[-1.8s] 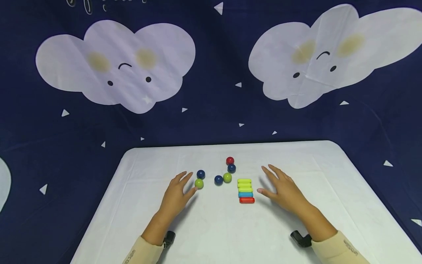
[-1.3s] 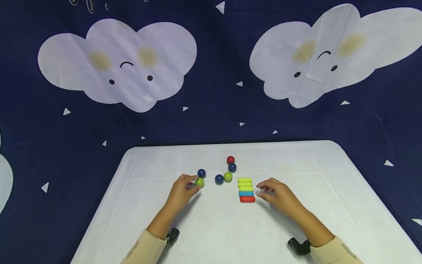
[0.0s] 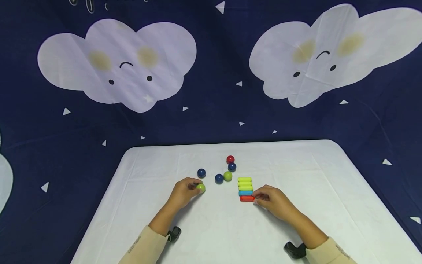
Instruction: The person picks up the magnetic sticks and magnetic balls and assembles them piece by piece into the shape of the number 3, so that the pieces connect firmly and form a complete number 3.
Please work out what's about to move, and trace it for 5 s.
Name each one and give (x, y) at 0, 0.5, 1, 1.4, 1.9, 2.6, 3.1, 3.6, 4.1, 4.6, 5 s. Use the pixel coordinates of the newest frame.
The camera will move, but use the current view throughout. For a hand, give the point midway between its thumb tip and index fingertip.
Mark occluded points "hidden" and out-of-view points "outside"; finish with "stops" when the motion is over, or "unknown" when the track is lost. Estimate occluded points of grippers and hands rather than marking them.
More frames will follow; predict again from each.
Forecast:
green magnetic ball: (201, 188) (205, 199) (206, 200) (207, 200) (208, 200) (215, 206) (218, 208) (220, 210) (218, 211) stops
red magnetic stick: (247, 199) (247, 200) (247, 199) (246, 200) (243, 199) (240, 202) (234, 207) (232, 210) (229, 212) stops
left hand: (202, 188) (207, 198) (208, 200) (209, 200) (209, 200) (217, 205) (220, 207) (222, 209) (220, 211) (218, 213) (217, 213)
right hand: (254, 200) (254, 201) (252, 201) (250, 201) (246, 200) (244, 203) (238, 207) (235, 210) (237, 203) (234, 186) (232, 178)

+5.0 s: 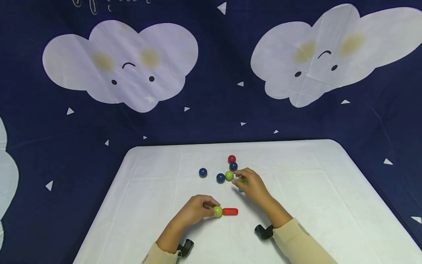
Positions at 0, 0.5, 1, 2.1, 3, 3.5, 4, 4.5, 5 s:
green magnetic ball: (229, 176) (229, 176) (229, 176) (230, 186) (235, 197) (242, 203) (243, 209) stops
right hand: (233, 178) (232, 175) (230, 174) (231, 186) (237, 197) (244, 204) (245, 209) (245, 211) (246, 204)

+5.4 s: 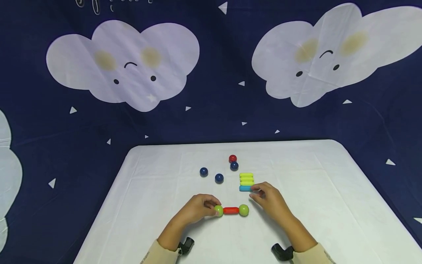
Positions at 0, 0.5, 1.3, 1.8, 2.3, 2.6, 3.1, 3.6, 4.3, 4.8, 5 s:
red magnetic stick: (231, 210) (231, 210) (231, 210) (231, 210) (235, 213) (236, 213) (236, 214) (237, 217) stops
green magnetic ball: (244, 210) (244, 210) (244, 210) (244, 210) (248, 212) (248, 212) (249, 214) (250, 217) stops
light blue magnetic stick: (246, 188) (246, 189) (246, 191) (249, 192) (249, 196) (249, 198) (248, 199) (248, 202) stops
left hand: (219, 211) (220, 211) (220, 212) (222, 212) (224, 213) (224, 214) (225, 215) (226, 217) (221, 199) (218, 178) (219, 178)
right hand: (251, 194) (252, 190) (253, 192) (254, 189) (249, 190) (249, 192) (248, 194) (249, 201) (250, 207) stops

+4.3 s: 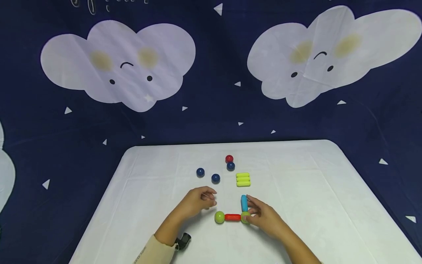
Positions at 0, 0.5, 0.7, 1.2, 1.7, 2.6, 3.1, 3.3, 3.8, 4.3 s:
green magnetic ball: (220, 217) (220, 217) (220, 217) (220, 217) (217, 219) (216, 226) stops
red magnetic stick: (233, 217) (233, 217) (233, 217) (233, 217) (231, 219) (230, 225) stops
green magnetic ball: (246, 218) (245, 218) (246, 218) (245, 218) (243, 219) (243, 224) stops
light blue magnetic stick: (245, 203) (244, 204) (244, 204) (243, 204) (242, 205) (240, 210) stops
dark blue magnetic ball: (216, 179) (216, 179) (216, 178) (218, 183) (225, 189) (236, 196) (239, 197) stops
left hand: (217, 199) (214, 178) (216, 178) (219, 183) (226, 189) (237, 196) (239, 198) (241, 199) (238, 196) (226, 215)
right hand: (246, 207) (246, 208) (245, 208) (244, 208) (243, 209) (242, 215) stops

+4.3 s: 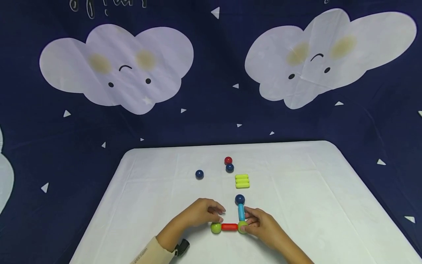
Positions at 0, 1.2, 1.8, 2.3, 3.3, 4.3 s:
left hand: (225, 217) (221, 232) stops
right hand: (242, 218) (250, 191) (249, 187) (248, 189) (245, 184) (238, 189)

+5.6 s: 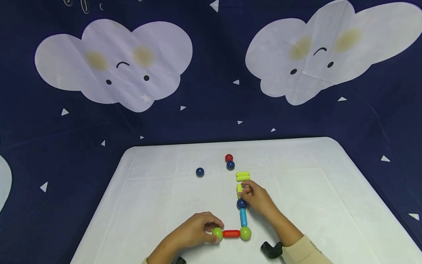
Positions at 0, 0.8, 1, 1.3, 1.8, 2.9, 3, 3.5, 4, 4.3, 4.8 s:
dark blue magnetic ball: (242, 204) (243, 207) (244, 208) (243, 207) (244, 207) (241, 210) (242, 210) (242, 212) (243, 212) (244, 211) (247, 211)
yellow magnetic stick: (239, 191) (242, 194) (242, 194) (242, 194) (243, 194) (239, 197) (239, 198) (239, 199) (242, 199) (243, 198) (245, 198)
dark blue magnetic ball: (200, 172) (200, 172) (200, 172) (201, 174) (210, 180) (233, 187) (234, 187) (236, 187) (241, 188) stops
left hand: (222, 234) (205, 170) (203, 171) (203, 174) (213, 180) (234, 186) (236, 186) (238, 187) (242, 187) (241, 183) (239, 179)
right hand: (242, 190) (244, 193) (244, 194) (242, 197) (243, 198) (241, 203) (241, 203) (240, 205) (242, 205) (244, 205) (246, 204)

